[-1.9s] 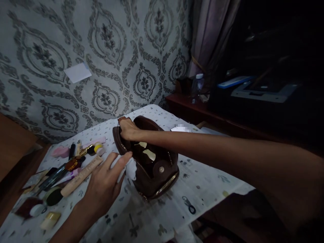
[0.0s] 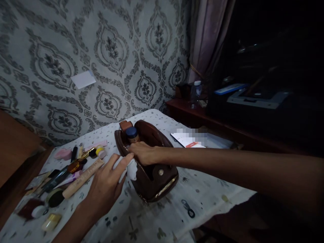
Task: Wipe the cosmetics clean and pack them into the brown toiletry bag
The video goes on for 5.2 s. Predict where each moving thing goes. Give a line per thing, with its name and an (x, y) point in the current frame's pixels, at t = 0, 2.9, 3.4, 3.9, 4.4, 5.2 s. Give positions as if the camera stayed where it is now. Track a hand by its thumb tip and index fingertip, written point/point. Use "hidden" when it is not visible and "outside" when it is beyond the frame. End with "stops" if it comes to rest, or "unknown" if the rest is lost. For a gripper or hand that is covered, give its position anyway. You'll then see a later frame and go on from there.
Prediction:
white wipe: (132, 169) (132, 169) (132, 169) (131, 169) (96, 192) (93, 168)
left hand: (123, 168)/(133, 154) (123, 168)/(133, 153) (123, 168)/(133, 152) (122, 169)/(133, 152) (93, 193)/(102, 193) (93, 167)/(94, 166)

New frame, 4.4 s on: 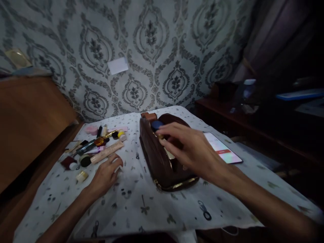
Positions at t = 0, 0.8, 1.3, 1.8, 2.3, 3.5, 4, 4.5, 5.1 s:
pink tube with silver cap: (117, 131) (117, 131) (117, 131) (117, 131) (117, 131) (117, 131) (113, 129) (109, 157) (101, 159)
white wipe: (117, 166) (115, 147) (105, 146) (96, 145) (88, 145) hidden hidden (103, 161) (103, 166)
left hand: (116, 167)/(122, 168) (116, 146)/(116, 145) (123, 138)/(121, 135) (93, 141)/(93, 140) (89, 148)/(87, 145) unknown
right hand: (162, 139)/(155, 135) (118, 170)/(118, 166) (117, 173)/(117, 172) (116, 171)/(118, 170) (117, 172)/(117, 173) (120, 173)/(117, 173) (121, 170)/(120, 169) (118, 167)/(120, 162) (116, 172)/(118, 170)

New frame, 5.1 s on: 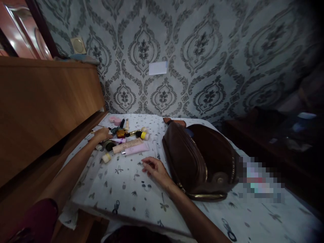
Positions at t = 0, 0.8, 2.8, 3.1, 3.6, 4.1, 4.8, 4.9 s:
pink tube with silver cap: (136, 149) (136, 149) (144, 171) (137, 166) (143, 169) (147, 170) (150, 162) (147, 165)
white wipe: (127, 155) (127, 162) (144, 151) (131, 141) (140, 147) (147, 151) (146, 153) (146, 150)
dark green spray bottle: (112, 132) (140, 156) hidden (130, 166) stops
left hand: (112, 137)/(108, 135) (133, 165)/(133, 156) (148, 149)/(149, 146) (138, 139)/(137, 142) (143, 145)/(146, 140) (150, 147)/(153, 141) (147, 163)/(152, 151) (142, 157)/(149, 148)
right hand: (141, 164)/(141, 163) (144, 160)/(145, 157) (144, 159)/(140, 161) (136, 167)/(134, 163) (142, 161)/(142, 157) (144, 158)/(142, 156) (149, 155)/(145, 155) (147, 156)/(143, 158)

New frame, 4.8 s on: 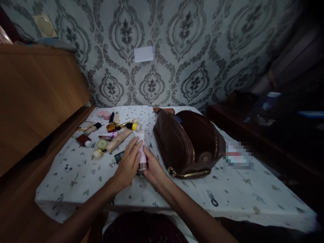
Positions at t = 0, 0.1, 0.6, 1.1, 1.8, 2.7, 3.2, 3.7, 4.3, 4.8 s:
pink tube with silver cap: (142, 152) (139, 155) (139, 145) (138, 151) (141, 151) (137, 152) (125, 159) (132, 165) (134, 177) (134, 188)
white wipe: (138, 143) (138, 140) (145, 162) (120, 135) (136, 146) (136, 182) (112, 145) (122, 147) (111, 153) (113, 176)
left hand: (139, 153)/(143, 141) (134, 148)/(140, 138) (134, 162)/(146, 156) (120, 139)/(126, 134) (133, 155)/(140, 149) (138, 166)/(137, 160) (101, 137)/(107, 146) (118, 142)/(118, 152) (113, 151)/(113, 156) (121, 163)/(121, 168)
right hand: (141, 145)/(137, 145) (139, 146)/(135, 149) (141, 144)/(139, 149) (139, 146)/(137, 146) (140, 143)/(137, 146) (138, 156)/(136, 143) (139, 167)/(140, 171) (132, 174)/(131, 165) (129, 176)/(123, 177) (128, 188)/(125, 191)

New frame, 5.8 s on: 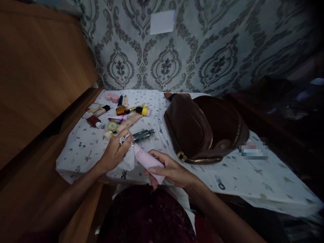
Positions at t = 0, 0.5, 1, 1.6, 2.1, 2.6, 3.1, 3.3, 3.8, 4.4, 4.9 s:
pink tube with silver cap: (148, 161) (148, 158) (150, 157) (151, 164) (148, 162) (149, 172) (148, 165) (149, 162) (146, 155) (149, 159) (155, 157)
white wipe: (128, 155) (129, 156) (130, 158) (128, 156) (129, 155) (129, 157) (137, 160) (140, 164) (136, 166) (138, 168) (129, 171)
left hand: (131, 136)/(132, 143) (132, 137)/(133, 142) (131, 136)/(133, 143) (131, 136)/(133, 141) (133, 137)/(135, 142) (135, 134)/(137, 144) (134, 135)/(148, 149) (144, 147)/(154, 150) (147, 143)/(144, 161) (148, 145)/(152, 150) (144, 164)/(142, 163)
right hand: (148, 170)/(145, 161) (147, 165)/(148, 165) (157, 161)/(154, 149) (154, 155)/(151, 165) (147, 173)/(145, 170) (157, 169)/(138, 181) (145, 168)/(141, 184) (146, 167)/(147, 188) (154, 157)/(150, 153) (151, 154)/(152, 150) (174, 150)/(174, 145)

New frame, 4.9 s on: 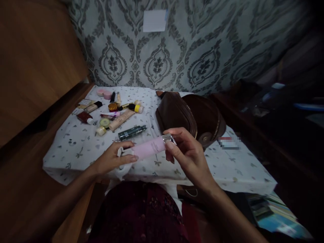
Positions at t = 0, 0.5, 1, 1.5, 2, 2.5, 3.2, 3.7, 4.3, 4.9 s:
pink tube with silver cap: (148, 148) (173, 150) (237, 174) (277, 139) (256, 91) (188, 98) (184, 99) (175, 105) (175, 106) (177, 104)
white wipe: (123, 164) (137, 132) (203, 135) (208, 171) (187, 132) (192, 131) (187, 133) (183, 135) stops
brown toiletry bag: (190, 122) (190, 122) (190, 122) (190, 122) (191, 130) (194, 129) (192, 130) (190, 131) stops
left hand: (137, 156)/(135, 156) (144, 108)/(142, 123) (219, 107)/(209, 115) (230, 153)/(214, 149) (183, 129)/(198, 123) (187, 129)/(203, 123) (174, 133)/(198, 124) (172, 134)/(195, 125) stops
right hand: (165, 140)/(165, 137) (192, 165)/(188, 160) (242, 165)/(209, 168) outside/(309, 141) (266, 79)/(260, 89) (187, 99)/(187, 101) (183, 98)/(181, 102) (173, 94)/(172, 94) (167, 94)/(168, 92) (175, 93)/(171, 93)

